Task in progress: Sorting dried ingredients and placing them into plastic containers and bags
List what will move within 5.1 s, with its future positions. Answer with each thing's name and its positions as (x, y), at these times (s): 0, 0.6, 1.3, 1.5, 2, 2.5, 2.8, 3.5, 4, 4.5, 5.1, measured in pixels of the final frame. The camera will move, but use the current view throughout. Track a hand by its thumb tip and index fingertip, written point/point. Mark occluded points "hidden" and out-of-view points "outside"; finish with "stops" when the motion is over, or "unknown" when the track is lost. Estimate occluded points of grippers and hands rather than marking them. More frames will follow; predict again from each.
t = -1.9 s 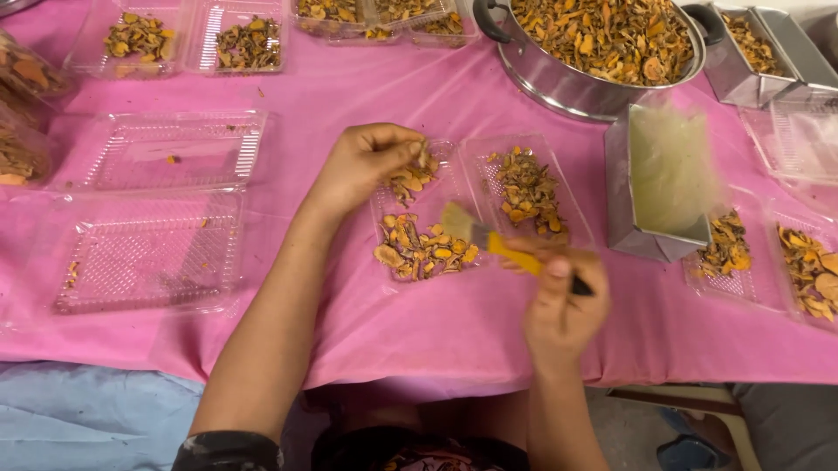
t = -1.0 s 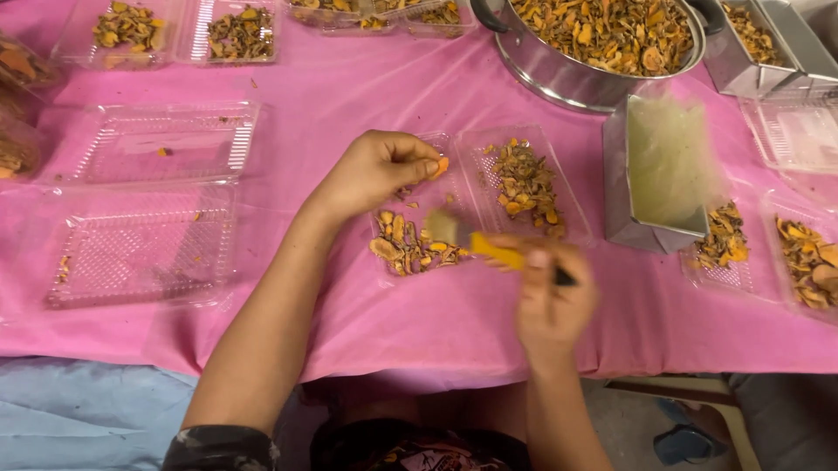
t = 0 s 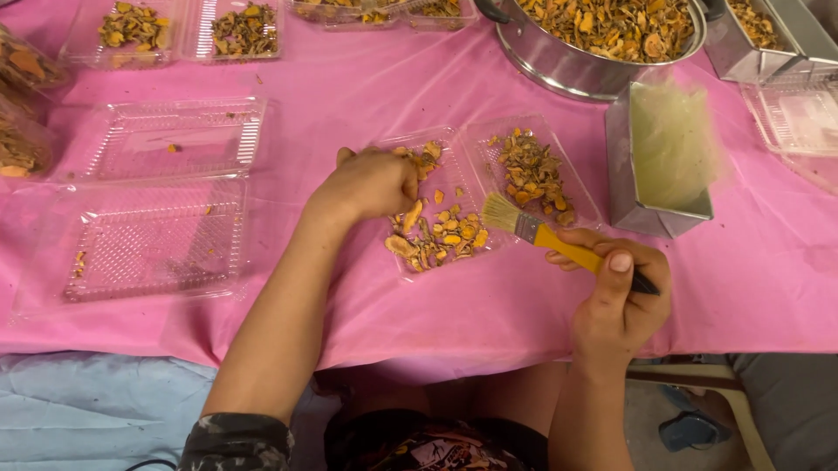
yellow-handled paintbrush: (560, 245) (518, 229) (551, 255) (575, 253) (580, 262) (578, 261) (531, 267) (566, 256) (531, 239) (541, 236) (513, 237)
long dried turmeric slice: (412, 215) (438, 191) hidden hidden hidden hidden hidden hidden hidden hidden hidden
left hand: (410, 209)/(413, 202) (430, 191)/(439, 182) (419, 156)/(424, 144) (439, 212)/(432, 203) (431, 160)/(424, 166) (450, 209)/(454, 215) (457, 177)/(466, 172) (443, 186)/(440, 174) (460, 159)/(468, 150) (413, 167)/(421, 155) (459, 154)/(474, 150)
right hand: (630, 255)/(605, 254) (556, 263)/(540, 249) (617, 271)/(588, 271) (643, 268)/(621, 264) (648, 277)/(628, 274) (644, 276)/(625, 272) (582, 272)/(562, 275) (628, 267)/(605, 268) (567, 254)/(548, 249) (586, 249)/(559, 249) (548, 246)/(537, 249)

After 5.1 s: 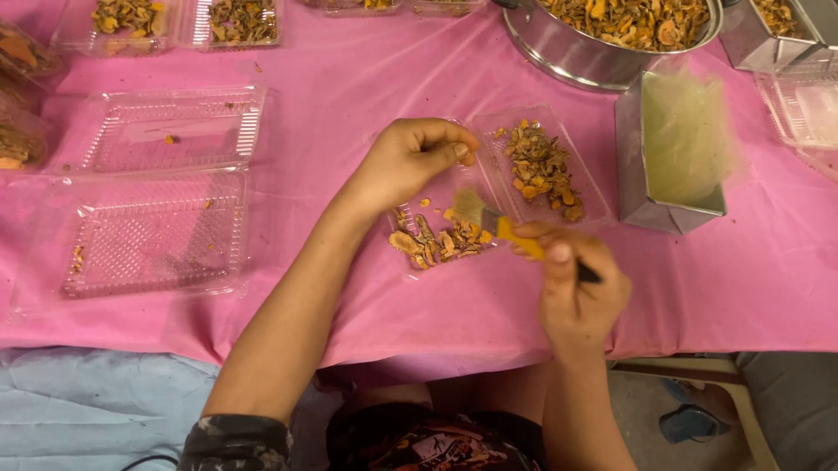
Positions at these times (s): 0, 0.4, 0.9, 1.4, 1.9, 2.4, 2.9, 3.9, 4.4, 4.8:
yellow-handled paintbrush: (521, 237) (554, 229) (611, 246) (532, 234) (572, 245) (525, 244) (546, 244) (556, 242) (573, 253) (581, 250)
left hand: (465, 149)/(480, 145) (420, 140)/(437, 121) (455, 221)/(434, 212) (474, 166)/(486, 158) (423, 184)/(422, 180) (452, 178)/(479, 143) (422, 147)/(427, 135) (467, 180)/(474, 173) (439, 188)/(445, 170) (457, 210)/(453, 208)
right hand: (557, 247)/(545, 249) (601, 251)/(588, 245) (684, 279)/(655, 269) (566, 274)/(553, 263) (624, 279)/(599, 268) (559, 280)/(541, 273) (596, 271)/(573, 263) (607, 286)/(584, 273) (628, 271)/(600, 272) (643, 275)/(612, 270)

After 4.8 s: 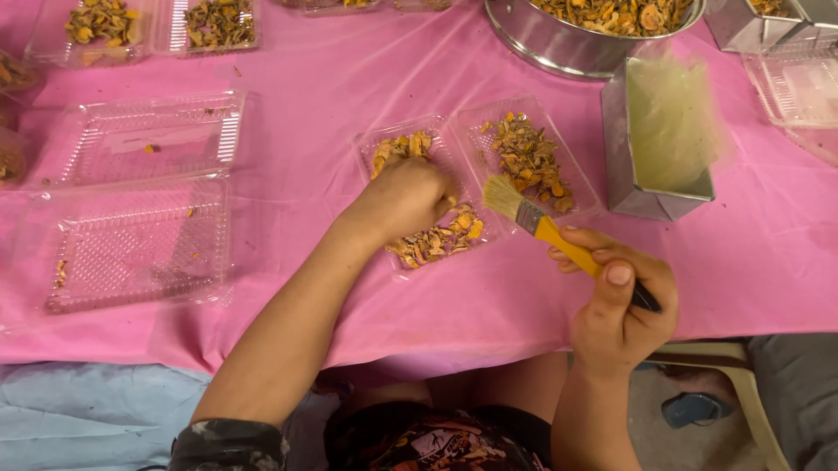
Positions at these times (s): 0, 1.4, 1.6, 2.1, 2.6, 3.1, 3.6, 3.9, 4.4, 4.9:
yellow-handled paintbrush: (564, 242) (566, 239) (568, 238) (566, 242) (536, 242) (553, 247) (589, 254) (594, 258) (531, 267) (600, 260)
small dried turmeric fragment: hidden hidden hidden hidden hidden (391, 313) (391, 313) (412, 281) (455, 213) hidden
left hand: (445, 206)/(441, 204) (470, 183)/(438, 199) (463, 164)/(479, 161) (435, 179)/(435, 167) (459, 188)/(466, 188) (413, 145)/(407, 146) (422, 154)/(426, 125) (365, 277)/(356, 283) (445, 201)/(447, 169) (379, 157)/(401, 157)
right hand: (626, 264)/(596, 261) (629, 282)/(613, 258) (642, 270)/(618, 266) (633, 268)/(600, 263) (588, 269)/(566, 267) (617, 270)/(584, 265) (660, 283)/(635, 273) (671, 285)/(642, 278) (583, 291)/(557, 279) (673, 296)/(646, 280)

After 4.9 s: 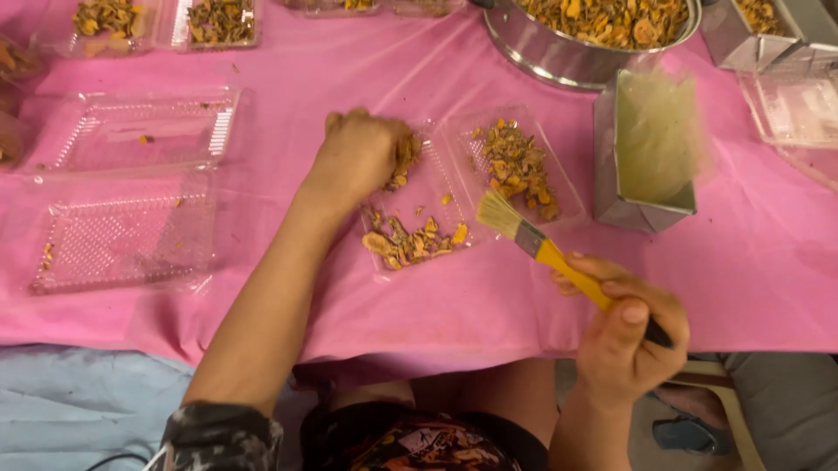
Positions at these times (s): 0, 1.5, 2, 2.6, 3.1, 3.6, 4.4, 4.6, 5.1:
yellow-handled paintbrush: (568, 268) (552, 253) (587, 262) (489, 253) (572, 260) (555, 268) (541, 260) (553, 261) (511, 245)
left hand: (366, 159)/(388, 160) (407, 164)/(403, 134) (416, 212)/(406, 218) (421, 143)/(426, 129) (450, 231)/(430, 210) (455, 226)/(455, 221) (423, 219)/(419, 201) (412, 214)/(408, 214) (430, 177)/(435, 164)
right hand: (635, 306)/(613, 291) (626, 286)/(597, 278) (662, 296)/(635, 286) (532, 262)/(517, 262) (639, 284)/(622, 275) (618, 310)/(604, 292) (607, 286)/(581, 280) (622, 289)/(596, 280) (568, 294)/(549, 276)

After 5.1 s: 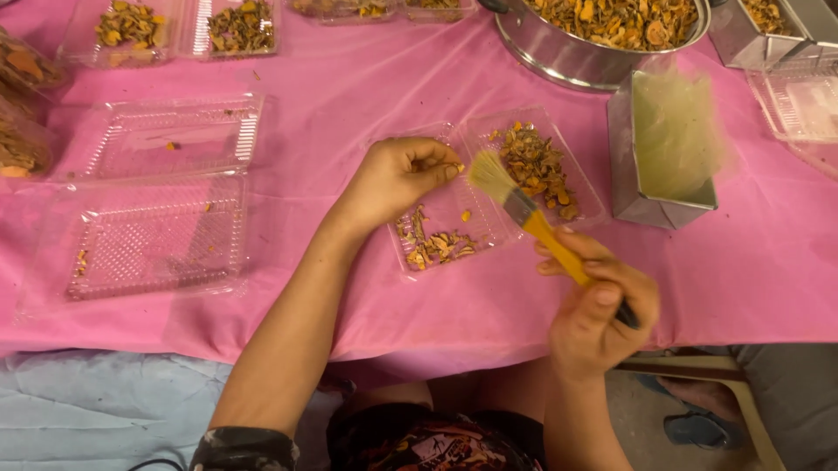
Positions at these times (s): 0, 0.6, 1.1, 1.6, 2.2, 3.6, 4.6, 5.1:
yellow-handled paintbrush: (550, 239) (561, 255) (541, 251) (566, 250) (569, 260) (553, 252) (591, 263) (548, 260)
small round dried turmeric slice: (465, 215) (465, 215) (465, 215) (465, 215) (465, 215) (473, 178) hidden hidden
dried turmeric slice: hidden hidden hidden hidden hidden hidden (477, 198) (462, 168)
left hand: (458, 175)/(463, 163) (421, 221)/(421, 220) (446, 199)/(457, 188) (424, 177)/(416, 176) (459, 179)/(467, 162) (466, 179)/(477, 173) (476, 201)/(469, 208) (461, 163)/(470, 164)
right hand: (612, 286)/(588, 270) (623, 275)/(597, 274) (598, 279)/(574, 274) (627, 281)/(610, 268) (631, 311)/(619, 291) (608, 276)/(582, 269) (651, 316)/(634, 284) (607, 287)/(582, 279)

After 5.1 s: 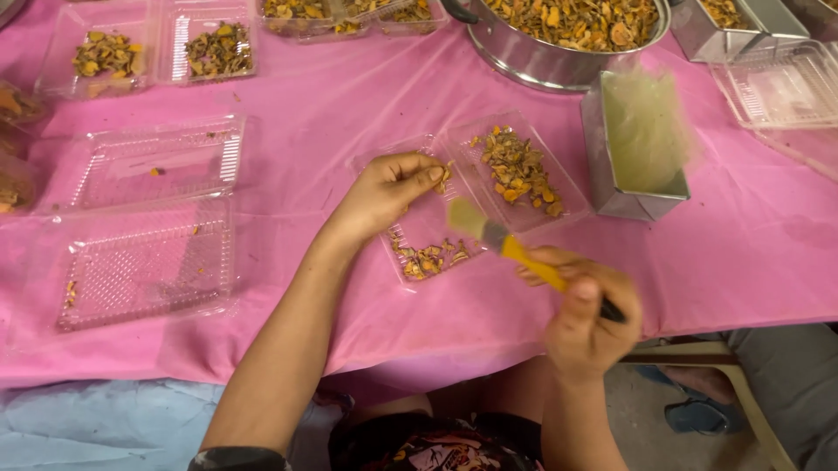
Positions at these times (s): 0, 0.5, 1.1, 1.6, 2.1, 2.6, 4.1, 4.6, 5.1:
yellow-handled paintbrush: (529, 260) (546, 250) (543, 251) (532, 254) (555, 257) (536, 248) (535, 249) (563, 251) (542, 249)
small oval dried turmeric slice: hidden hidden hidden hidden hidden hidden (422, 214) (435, 211) (449, 208)
left hand: (441, 171)/(450, 171) (394, 176)/(388, 157) (460, 212)/(463, 211) (395, 168)/(396, 166) (433, 261)/(438, 254) (450, 195)/(458, 189) (397, 162)/(400, 160) (435, 247)/(437, 248) (450, 202)/(454, 195)
right hand: (585, 283)/(562, 276) (604, 269)/(578, 266) (604, 287)/(584, 279) (588, 270)/(564, 267) (621, 275)/(593, 275) (589, 293)/(569, 277) (593, 270)/(570, 266) (628, 271)/(601, 266) (604, 290)/(584, 276)

